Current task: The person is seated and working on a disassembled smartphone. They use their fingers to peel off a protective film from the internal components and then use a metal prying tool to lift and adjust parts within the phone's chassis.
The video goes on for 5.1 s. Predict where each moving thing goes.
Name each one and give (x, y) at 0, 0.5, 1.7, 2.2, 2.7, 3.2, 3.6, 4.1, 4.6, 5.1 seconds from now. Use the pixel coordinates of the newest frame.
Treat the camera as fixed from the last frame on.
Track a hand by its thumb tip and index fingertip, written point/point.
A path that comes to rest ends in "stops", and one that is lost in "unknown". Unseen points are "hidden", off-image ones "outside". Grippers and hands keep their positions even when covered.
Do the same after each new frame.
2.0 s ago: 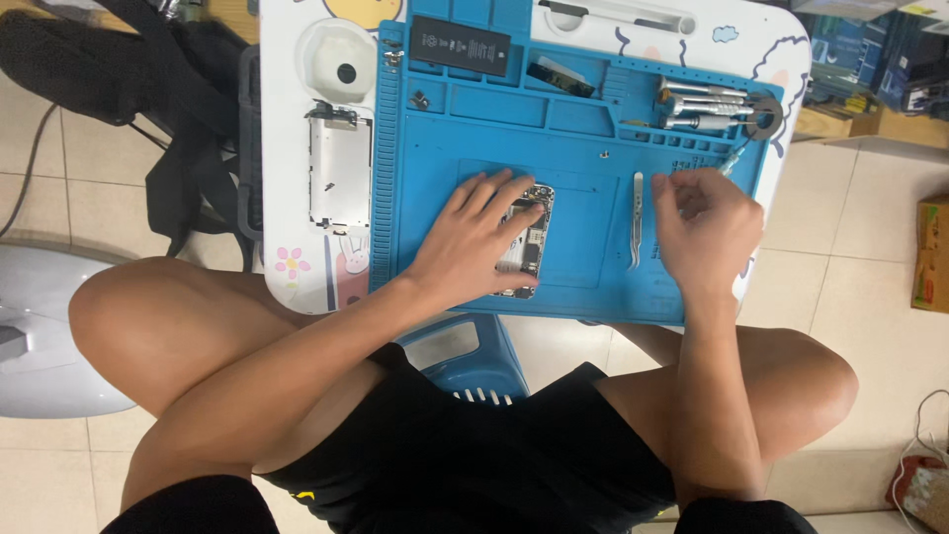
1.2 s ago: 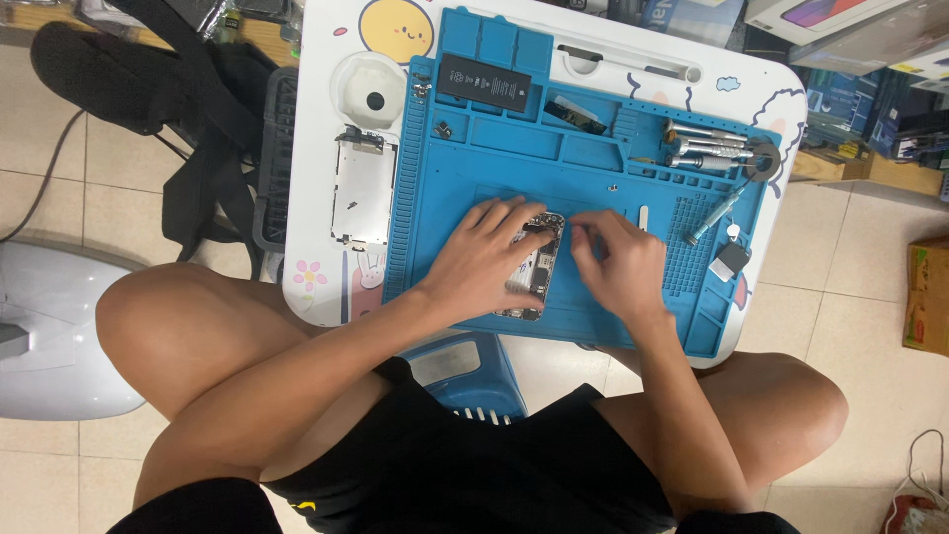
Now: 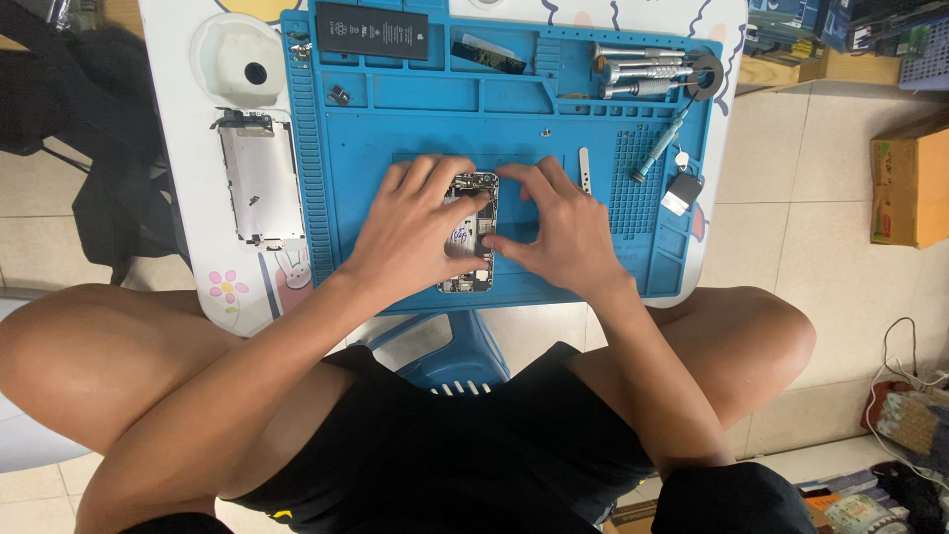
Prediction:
small black camera module: (338, 95) (338, 95) hidden (498, 188) (505, 181) (490, 179) (489, 179) (488, 181) hidden hidden
left hand: (480, 266)/(478, 208) (482, 261)/(479, 204) (340, 106)/(334, 98) (495, 193)/(496, 184) (495, 188)/(502, 171) (471, 187)/(477, 169) (473, 203)/(474, 176) stops
right hand: (488, 242)/(499, 175) (488, 253)/(492, 173) (492, 229)/(510, 168) (498, 201)/(501, 185) (520, 185)/(511, 188) (503, 182)/(495, 185) (499, 181)/(493, 186) (492, 188)/(492, 184) (489, 195)/(491, 185) (500, 183)/(493, 186)

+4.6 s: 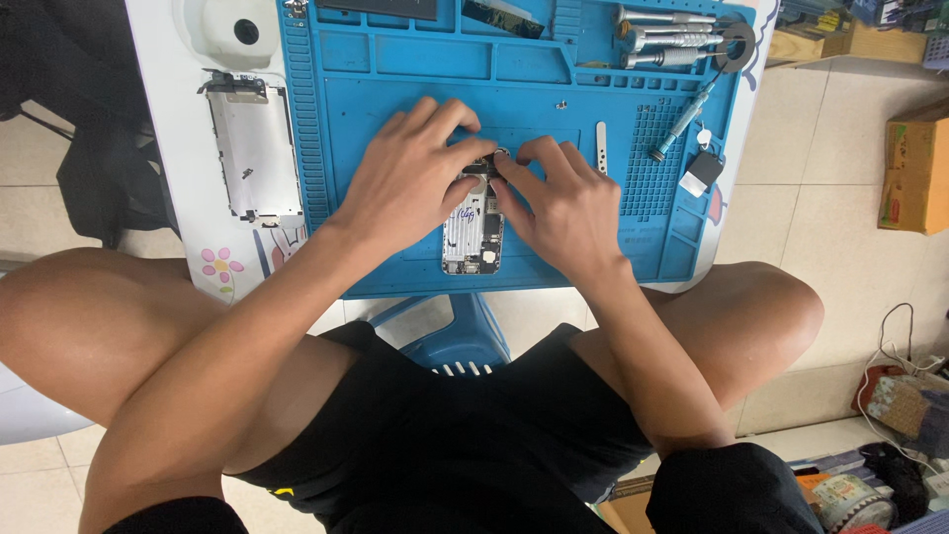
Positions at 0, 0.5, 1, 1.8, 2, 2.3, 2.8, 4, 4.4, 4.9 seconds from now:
open smartphone chassis: (473, 212) (473, 212) (473, 212) (473, 212) (473, 212) (474, 212) (474, 224) (471, 219) (483, 219) (493, 195)
left hand: (473, 184)/(488, 147) (476, 184)/(484, 147) (473, 185)/(481, 149) (468, 179)/(480, 153) (469, 178)/(488, 145) (470, 180)/(484, 154) (474, 195)/(490, 168) (491, 170)/(502, 161) (508, 170)/(517, 148) (506, 182)/(489, 204)
right hand: (498, 171)/(500, 160) (510, 157)/(502, 161) (469, 185)/(500, 160) (500, 169)/(503, 165) (509, 169)/(503, 166) (519, 163)/(506, 160) (500, 178)/(504, 178) (494, 178)/(489, 185) (507, 180)/(511, 191) (525, 167)/(524, 178)

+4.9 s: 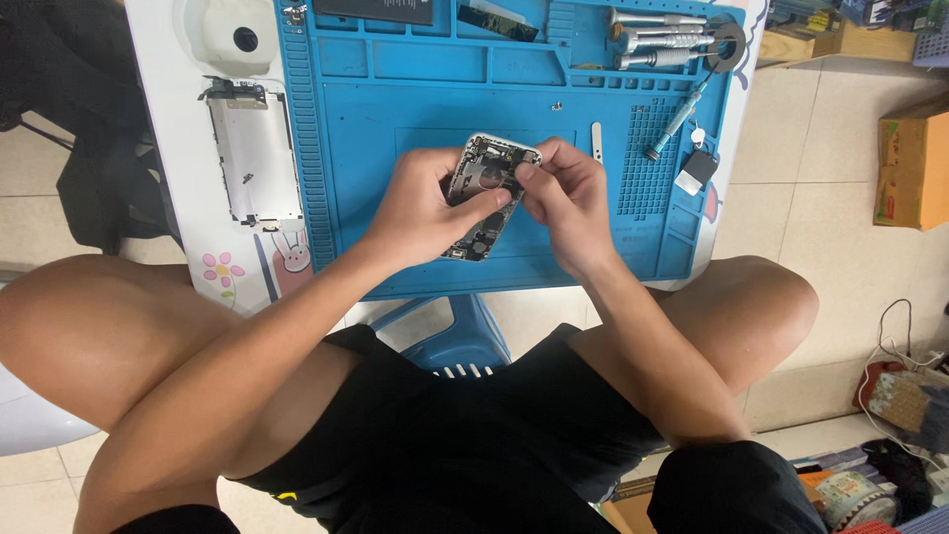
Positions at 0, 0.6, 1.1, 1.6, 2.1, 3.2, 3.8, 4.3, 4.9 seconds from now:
open smartphone chassis: (489, 197) (491, 206) (473, 176) (466, 160) (461, 141) (480, 155) (466, 167) stops
left hand: (502, 184)/(485, 206) (505, 189)/(492, 211) (501, 150)/(488, 168) (495, 143)/(477, 148) (490, 160)/(478, 133) (498, 173)/(485, 164) (443, 113)/(405, 165) (450, 120)/(426, 164) (448, 130)/(472, 111)
right hand: (520, 169)/(520, 180) (524, 172)/(521, 182) (527, 171)/(533, 115) (488, 209)/(490, 201) (486, 219)/(489, 177) (501, 202)/(501, 195) (491, 206)/(507, 201) (492, 206)/(508, 198) (490, 209)/(495, 209)

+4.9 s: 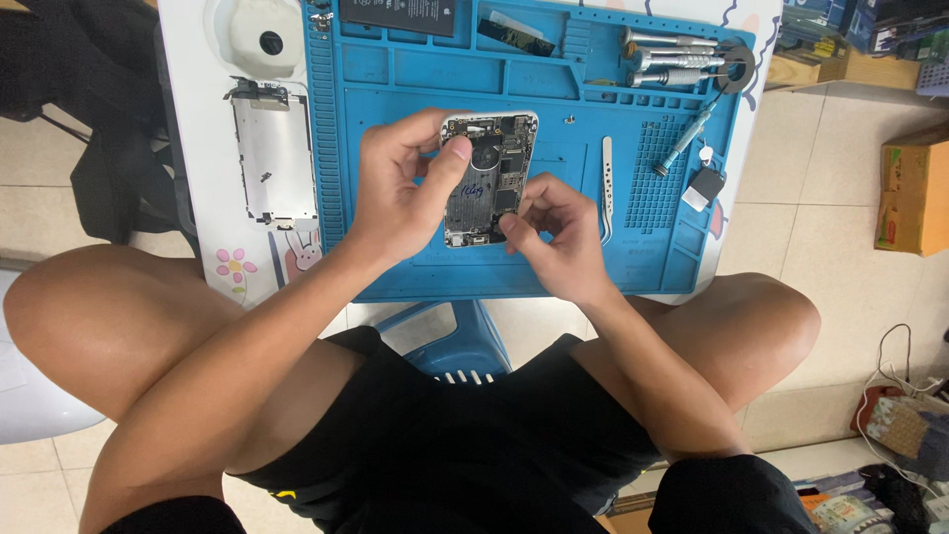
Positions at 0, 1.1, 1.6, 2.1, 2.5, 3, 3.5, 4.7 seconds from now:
open smartphone chassis: (485, 179) (501, 221) (505, 221) (492, 230) stops
left hand: (468, 137)/(492, 120) (501, 175)/(516, 177) (513, 190)/(517, 165) (289, 30)/(289, 28) (406, 86)/(398, 71) (370, 72)/(358, 36) (283, 33)/outside (291, 6)/(295, 28)
right hand: (503, 216)/(507, 216) (527, 179)/(529, 173) (523, 178)/(526, 179) (506, 183)/(514, 171) stops

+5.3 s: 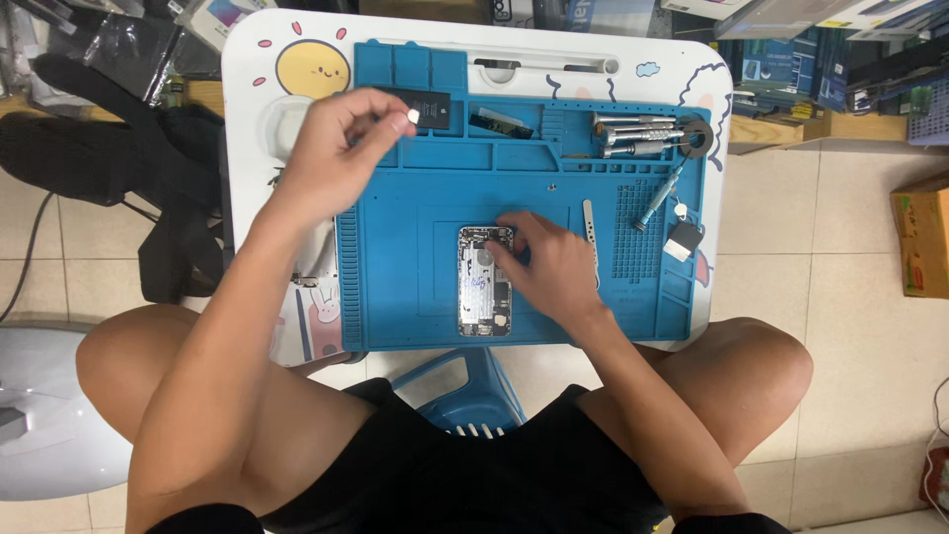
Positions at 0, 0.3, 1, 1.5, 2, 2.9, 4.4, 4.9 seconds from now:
small silver metal bracket: (412, 116) (477, 202) (517, 245) (509, 235) (499, 236) hidden hidden hidden
left hand: (403, 120)/(415, 125) (467, 204)/(478, 206) (499, 238)/(506, 235) (487, 260)/(485, 225) (486, 265)/(480, 232) (503, 251)/(504, 211) (498, 240)/(493, 230) (498, 241)/(494, 235)
right hand: (489, 244)/(501, 224) (507, 232)/(510, 222) (518, 249)/(513, 241) (513, 237)/(513, 230) (500, 239)/(503, 225) (512, 240)/(510, 232) (505, 264)/(506, 236) (504, 260)/(507, 241)

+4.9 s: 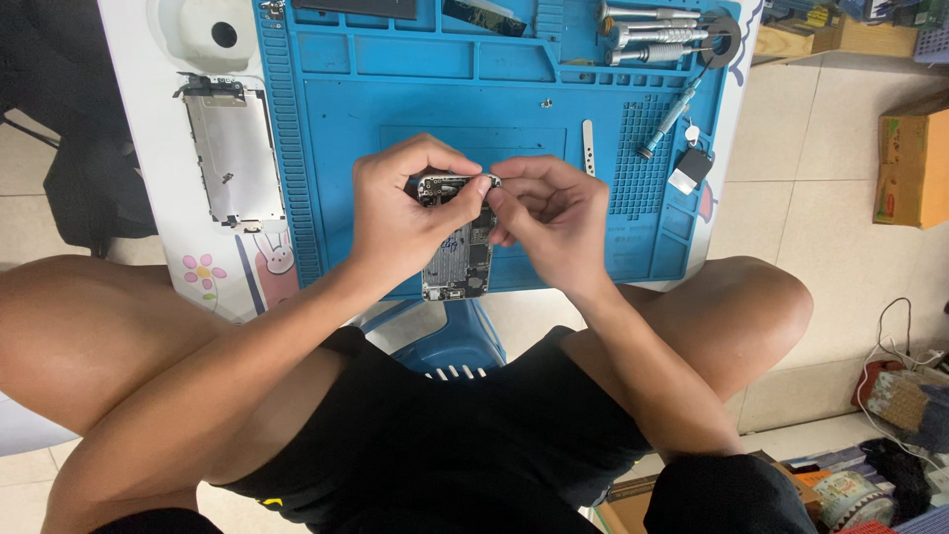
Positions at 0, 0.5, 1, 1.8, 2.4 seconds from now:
left hand: (483, 175)/(479, 167) (485, 180)/(478, 170) (492, 184)/(491, 171) (488, 201)/(489, 176) (481, 195)/(476, 174)

